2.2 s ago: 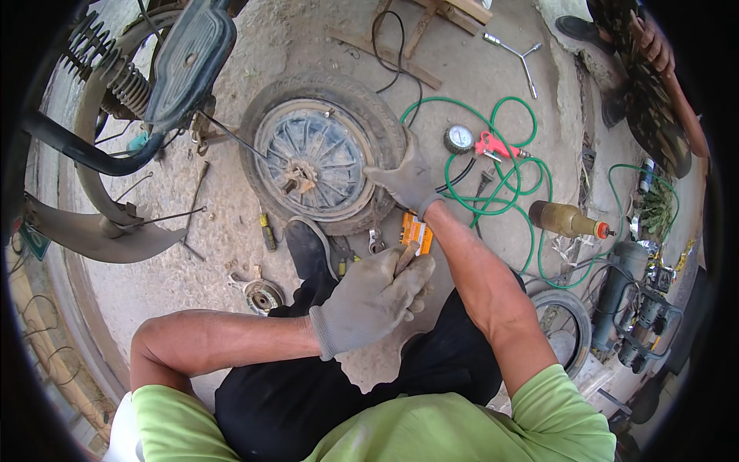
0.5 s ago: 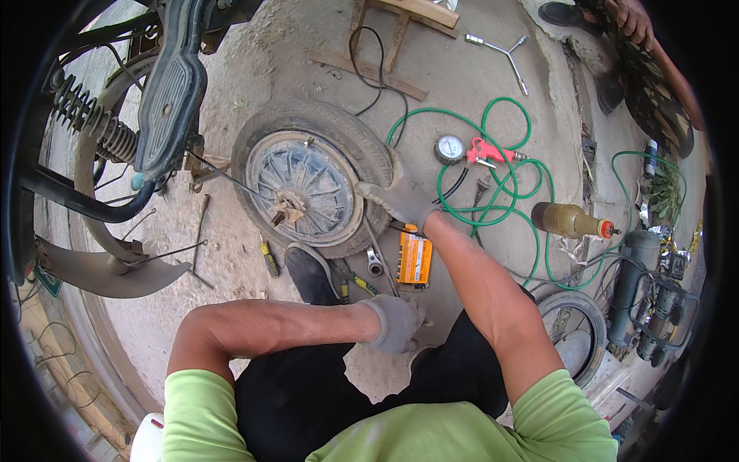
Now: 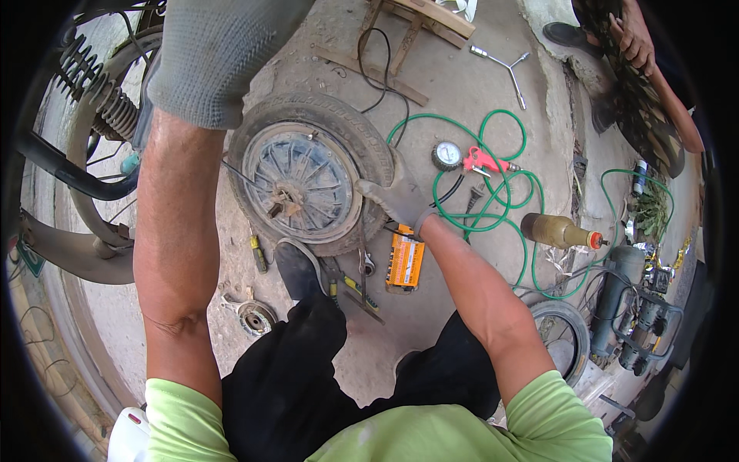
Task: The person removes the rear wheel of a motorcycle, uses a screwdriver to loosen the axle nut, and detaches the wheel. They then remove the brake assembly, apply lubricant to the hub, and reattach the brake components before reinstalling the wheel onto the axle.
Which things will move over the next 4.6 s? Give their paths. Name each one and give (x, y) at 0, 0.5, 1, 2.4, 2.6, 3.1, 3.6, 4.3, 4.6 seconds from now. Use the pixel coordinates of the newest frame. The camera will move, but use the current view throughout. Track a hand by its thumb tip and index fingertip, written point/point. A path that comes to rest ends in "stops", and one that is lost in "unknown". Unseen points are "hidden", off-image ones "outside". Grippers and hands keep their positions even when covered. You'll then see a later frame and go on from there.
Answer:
rusty T-handle wrench: (363, 263) (363, 263) (363, 263) (386, 268) (394, 266) (390, 270) (505, 199) (420, 170) (376, 213)
left hand: outside (322, 169)/(301, 127) (322, 171)/(302, 127) (328, 163)/(306, 125) (325, 163)/(304, 125) (325, 167)/(302, 128) (323, 165)/(302, 125) (322, 163)/(301, 123) (291, 168)/(281, 143)
right hand: (356, 184)/(382, 146) (356, 181)/(378, 148) (363, 177)/(376, 155) (375, 257)/(372, 279) (392, 270)/(389, 292) (405, 278)/(387, 295) (495, 213)/(471, 201) (381, 223)/(379, 222) (366, 247)/(377, 241)

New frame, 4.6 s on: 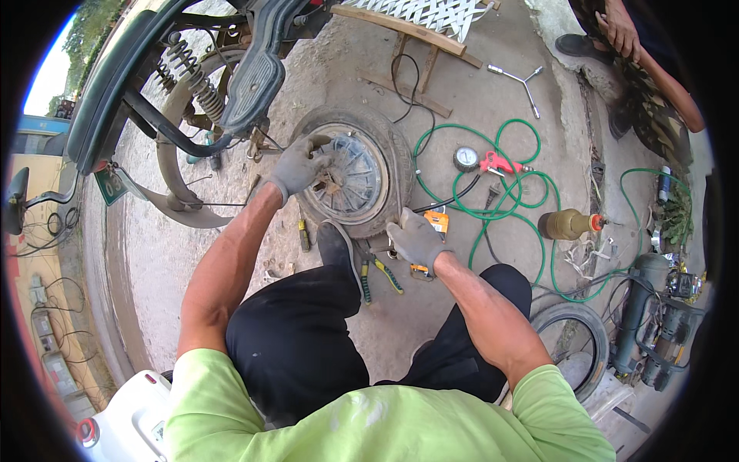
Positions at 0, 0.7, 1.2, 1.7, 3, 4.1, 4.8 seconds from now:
rusty T-handle wrench: (400, 199) (366, 279) stops
left hand: (332, 158)/(326, 141) (299, 225)/(294, 213) (344, 141)/(349, 98) (349, 134)/(354, 93) (365, 97)/(359, 89) (366, 95)/(359, 87) (355, 97)/(356, 88)
right hand: (389, 226)/(401, 225) (362, 277)/(366, 259) (380, 172)/(415, 142) (382, 164)/(415, 137) (391, 156)/(407, 150) (412, 157)/(413, 161) (384, 146)/(400, 131)

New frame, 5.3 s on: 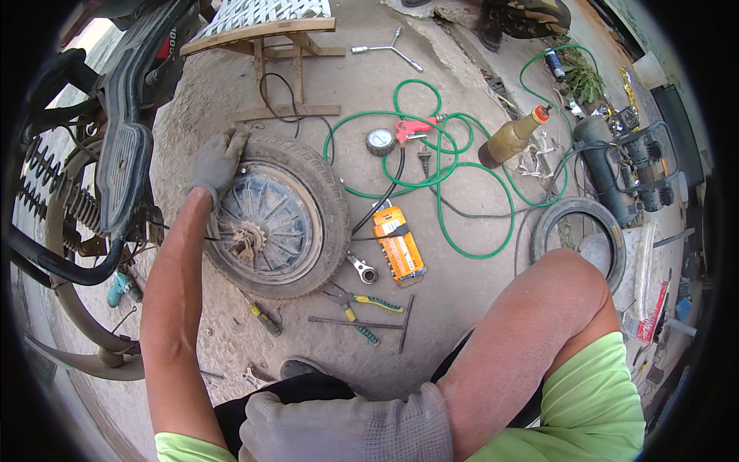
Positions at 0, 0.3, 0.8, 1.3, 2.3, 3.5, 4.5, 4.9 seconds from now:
motorcycle hub-motor wheel with tire: (273, 217) (267, 222) (273, 218) (260, 225) (271, 257) (254, 277) (277, 241) (276, 238)
left hand: (241, 134)/(233, 130) (236, 139)/(231, 134) (252, 130)/(247, 130) (218, 238)/(218, 224) (220, 282)/(218, 279) (222, 271)/(223, 255) (225, 234)/(224, 234) (220, 229)/(220, 231)
right hand: (257, 460)/(232, 446) (267, 460)/(230, 447) (308, 241)/(296, 201) (324, 162)/(333, 148) (305, 238)/(299, 241) (296, 270)/(285, 277) (298, 212)/(317, 212) (308, 211)/(317, 209)

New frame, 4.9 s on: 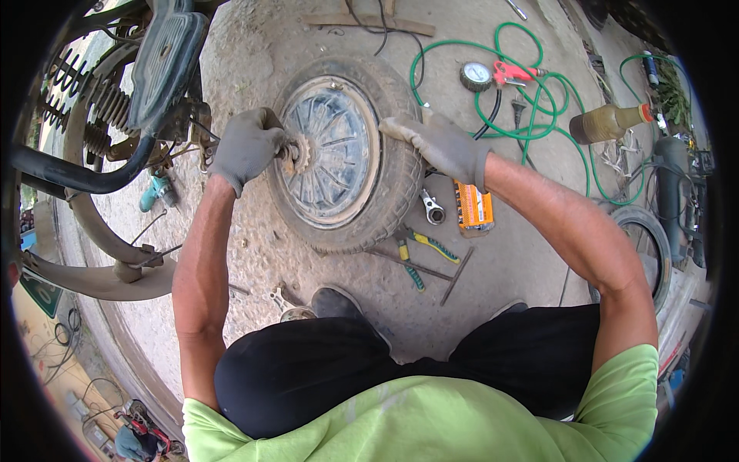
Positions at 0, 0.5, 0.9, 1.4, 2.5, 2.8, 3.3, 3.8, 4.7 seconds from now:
motorcycle hub-motor wheel with tire: (342, 152) (338, 153) (337, 158) (332, 159) (334, 157) (326, 162) (329, 157) stops
yellow-and-black screwdriver: (272, 255) (272, 255) (272, 255) (282, 249) (336, 159) (317, 152) (327, 148) (335, 158) (330, 174)
left hand: (275, 134)/(274, 137) (264, 249)/(265, 248) (298, 318)/(288, 317) (314, 241)/(297, 233) (300, 175)/(280, 165) (299, 170)/(287, 166) (297, 169)/(286, 164) (294, 171)/(284, 168) (223, 154)/(231, 155)
right hand: (386, 127)/(393, 128) (425, 142)/(399, 125) (413, 133)/(400, 124) (399, 127)/(429, 112) (379, 172)/(353, 145) (359, 156)/(354, 150) (352, 146)/(347, 136) (357, 169)/(354, 151) (369, 179)/(356, 155)

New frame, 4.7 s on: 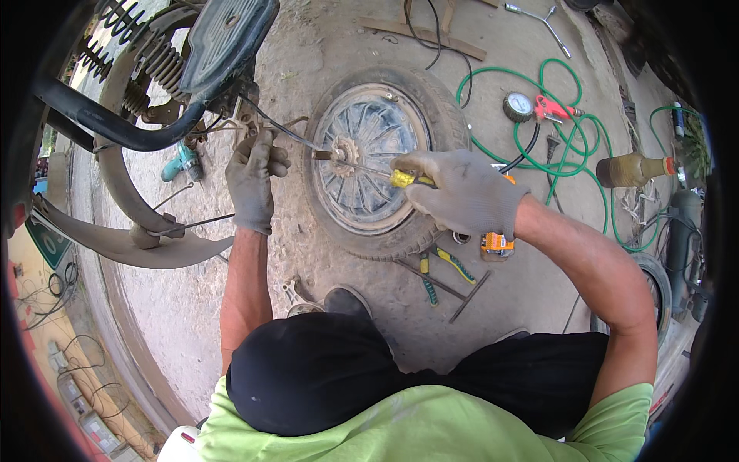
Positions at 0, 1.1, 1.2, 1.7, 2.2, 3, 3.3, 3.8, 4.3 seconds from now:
yellow-and-black screwdriver: (398, 178) (328, 232) (302, 229) (294, 182) (293, 177) (296, 173) (299, 173) (319, 166) (302, 190)
left hand: (267, 137)/(273, 140) (333, 243)/(338, 223) (308, 244)/(307, 209) (272, 211)/(295, 181) (262, 202)/(292, 178) (265, 197)/(293, 176) (266, 194)/(298, 173) (285, 170)/(306, 162) (291, 228)/(307, 193)
right hand: (414, 189)/(402, 163) (413, 186)/(410, 141) (439, 118)/(448, 76) (410, 117)/(436, 88) (410, 118)/(431, 93) stops

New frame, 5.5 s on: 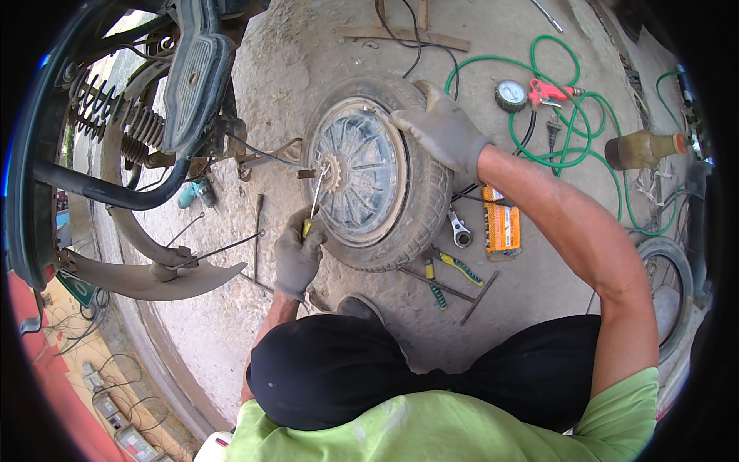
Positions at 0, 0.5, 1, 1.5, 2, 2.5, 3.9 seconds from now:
yellow-and-black screwdriver: (308, 223) (307, 205) (293, 128) (314, 171) (318, 157) (237, 207) (301, 191)
left hand: (318, 225)/(311, 208) (316, 212)/(304, 196) (300, 156)/(289, 134) (320, 187)/(307, 175) (313, 174)/(299, 167) (267, 191)/(267, 193) (322, 197)/(321, 171)
right hand: (394, 113)/(417, 85) (401, 129)/(425, 91) (400, 140)/(419, 100) (398, 139)/(419, 97) (396, 135)/(422, 97) (397, 131)/(420, 95) (405, 134)/(429, 93)

